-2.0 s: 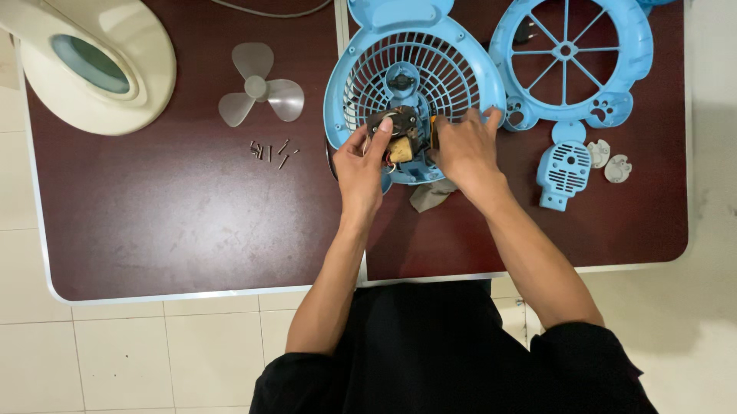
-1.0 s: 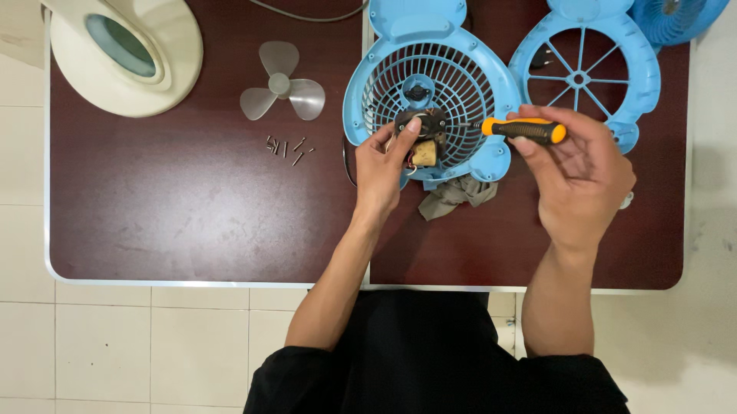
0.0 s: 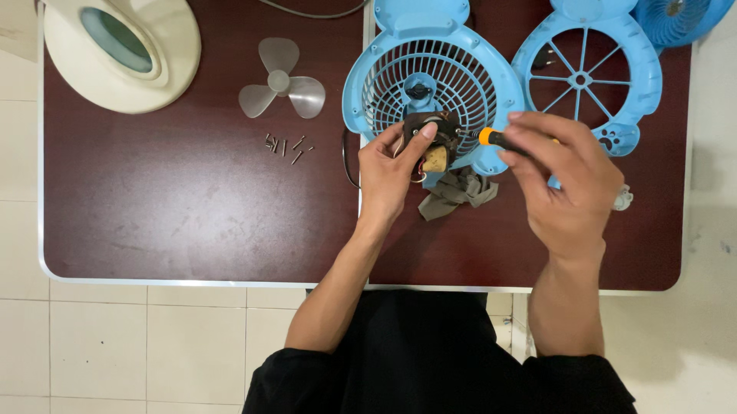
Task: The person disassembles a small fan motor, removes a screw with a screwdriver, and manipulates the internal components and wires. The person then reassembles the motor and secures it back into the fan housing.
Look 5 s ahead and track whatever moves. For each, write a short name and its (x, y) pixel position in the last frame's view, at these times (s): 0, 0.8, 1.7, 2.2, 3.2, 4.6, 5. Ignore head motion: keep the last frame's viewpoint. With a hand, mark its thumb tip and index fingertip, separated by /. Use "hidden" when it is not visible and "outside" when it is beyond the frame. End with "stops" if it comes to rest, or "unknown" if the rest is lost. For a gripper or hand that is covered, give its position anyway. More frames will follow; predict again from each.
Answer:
orange and black screwdriver: (507, 141) (491, 152) (487, 149) stops
small dark fan motor with yellow coil: (433, 140) (417, 136) stops
left hand: (429, 130)/(431, 123) (415, 122)/(417, 118) (419, 129)/(417, 118) stops
right hand: (496, 144)/(511, 124) (486, 173)/(509, 140) (478, 164)/(509, 147) (476, 168)/(497, 138) (474, 177)/(495, 144) (477, 172)/(494, 145) (473, 165)/(494, 141)

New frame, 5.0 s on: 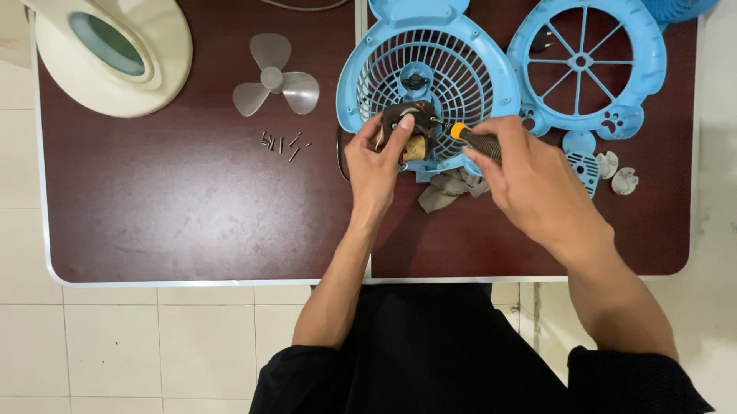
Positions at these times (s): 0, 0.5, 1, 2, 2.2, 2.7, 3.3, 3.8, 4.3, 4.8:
right hand: (467, 156)/(487, 130) (462, 158)/(485, 137) (462, 168)/(481, 130) (466, 155)/(495, 136) (472, 162)/(483, 136) (464, 159)/(481, 134) (466, 171)/(476, 146) (469, 165)/(473, 136) (463, 158)/(471, 131) (463, 166)/(462, 135)

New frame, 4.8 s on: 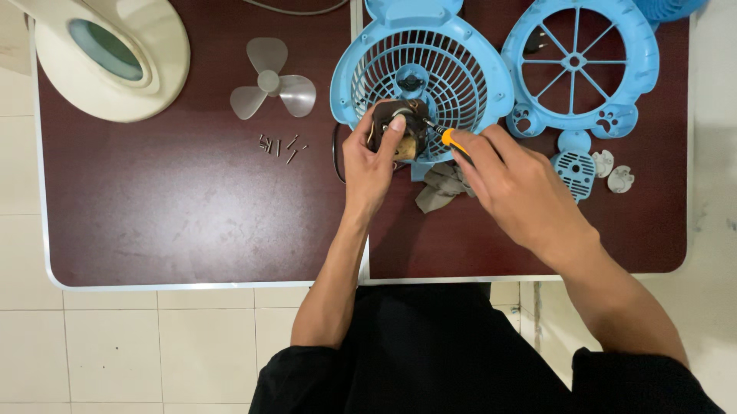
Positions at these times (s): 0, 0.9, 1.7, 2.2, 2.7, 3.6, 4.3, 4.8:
orange and black screwdriver: (459, 145) (463, 147) (457, 143) (464, 150) (468, 152) (494, 144) (467, 143) (461, 143)
small dark fan motor with yellow coil: (401, 129) (398, 129) (414, 128) (412, 128) (411, 131) (428, 132) stops
left hand: (401, 120)/(400, 102) (403, 123)/(399, 106) (413, 116)/(417, 104) (410, 118)/(409, 100) (414, 121)/(412, 102) (427, 125)/(431, 100) (430, 128)/(431, 102) (429, 130)/(416, 108)
right hand: (458, 166)/(456, 135) (454, 158)/(461, 136) (460, 166)/(459, 135) (459, 163)/(460, 137) (454, 157)/(461, 138) (479, 151)/(498, 131) (453, 152)/(471, 132) (445, 156)/(470, 128)

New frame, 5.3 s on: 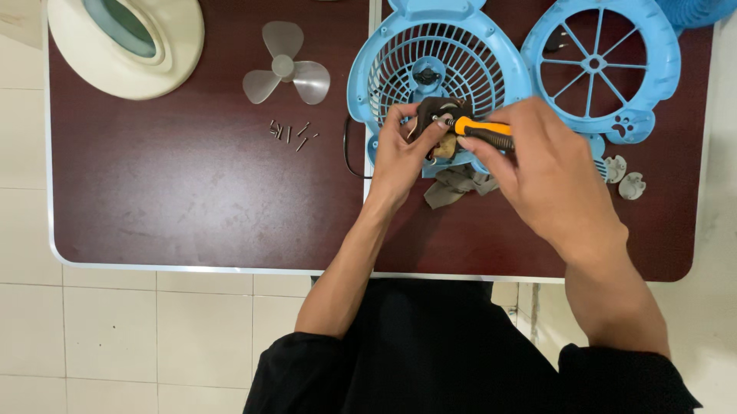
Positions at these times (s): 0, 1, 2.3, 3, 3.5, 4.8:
right hand: (464, 145)/(492, 120) (466, 153)/(485, 120) (461, 141)/(488, 116) (463, 148)/(494, 127) (453, 161)/(473, 115) (464, 147)/(497, 126)

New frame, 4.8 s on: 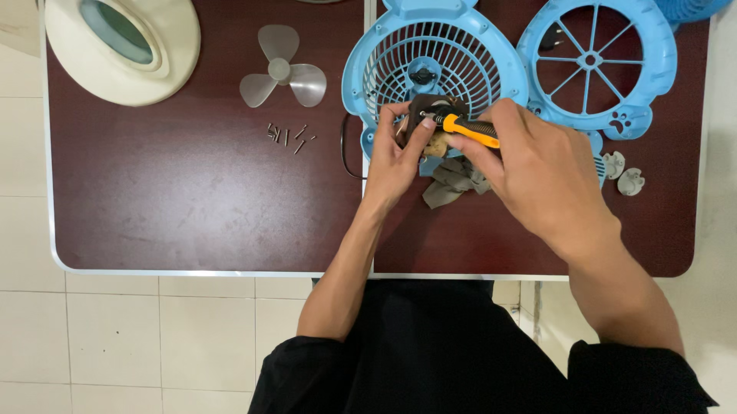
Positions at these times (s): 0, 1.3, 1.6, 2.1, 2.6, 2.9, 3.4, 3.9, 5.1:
orange and black screwdriver: (468, 129) (455, 138) (457, 135) (456, 138) (465, 128) (455, 138) (456, 140) (450, 139) (446, 139)
right hand: (459, 146)/(492, 124) (451, 163)/(467, 133) (449, 163)/(473, 121) (454, 160)/(464, 132) (455, 141)/(474, 114) (452, 157)/(461, 128) (445, 151)/(458, 127) (445, 157)/(453, 129) (440, 154)/(444, 130)

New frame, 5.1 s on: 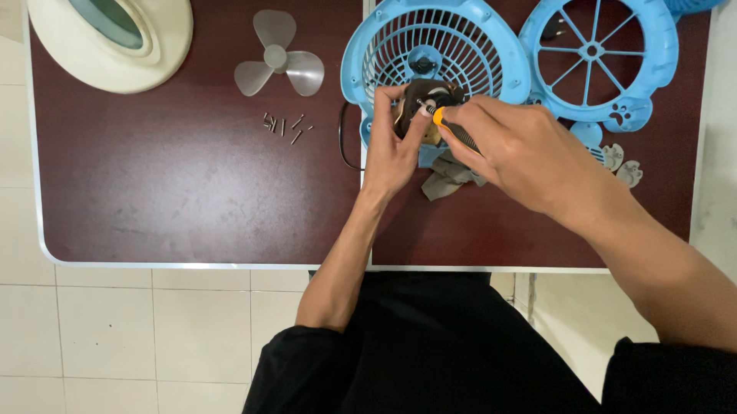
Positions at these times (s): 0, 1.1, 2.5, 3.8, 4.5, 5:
orange and black screwdriver: (454, 128) (464, 129) (523, 160) hidden (520, 170) (520, 170)
small dark fan motor with yellow coil: (430, 112) (435, 116) (431, 96) (418, 83) (447, 91) (446, 91)
left hand: (428, 110)/(414, 93) (433, 114)/(419, 97) (414, 82)/(415, 75) (407, 73)/(397, 70) (441, 82)/(431, 76) (441, 80)/(433, 74)
right hand: (447, 144)/(452, 119) (448, 139)/(458, 123) (513, 157)/(529, 150) (465, 99)/(466, 88) (443, 134)/(455, 52) (449, 129)/(449, 55)

